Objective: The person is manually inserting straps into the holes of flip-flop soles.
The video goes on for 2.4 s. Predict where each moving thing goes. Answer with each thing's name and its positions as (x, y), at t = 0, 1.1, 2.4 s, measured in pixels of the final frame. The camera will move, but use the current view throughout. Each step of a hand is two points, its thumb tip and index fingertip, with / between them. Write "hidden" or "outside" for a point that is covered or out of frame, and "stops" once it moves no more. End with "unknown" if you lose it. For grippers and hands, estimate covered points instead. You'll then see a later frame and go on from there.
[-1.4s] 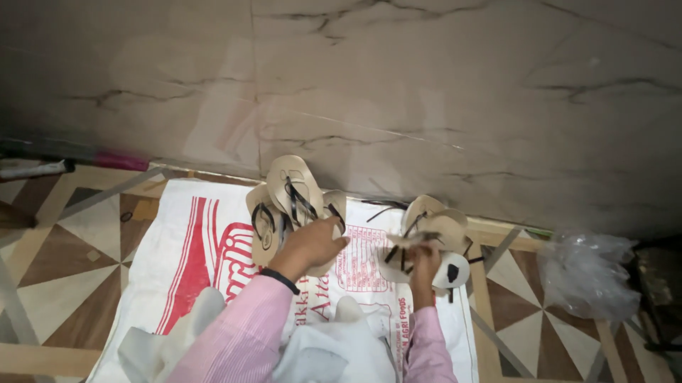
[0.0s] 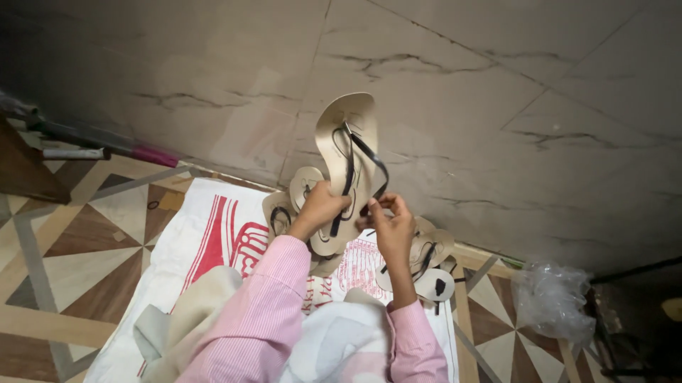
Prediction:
beige flip-flop with black strap: (347, 170) (373, 175) (365, 180)
left hand: (349, 201)/(349, 200) (361, 211)/(362, 209) (364, 197)/(370, 210)
right hand: (369, 202)/(372, 203) (386, 203)/(393, 208) (370, 216)/(374, 217)

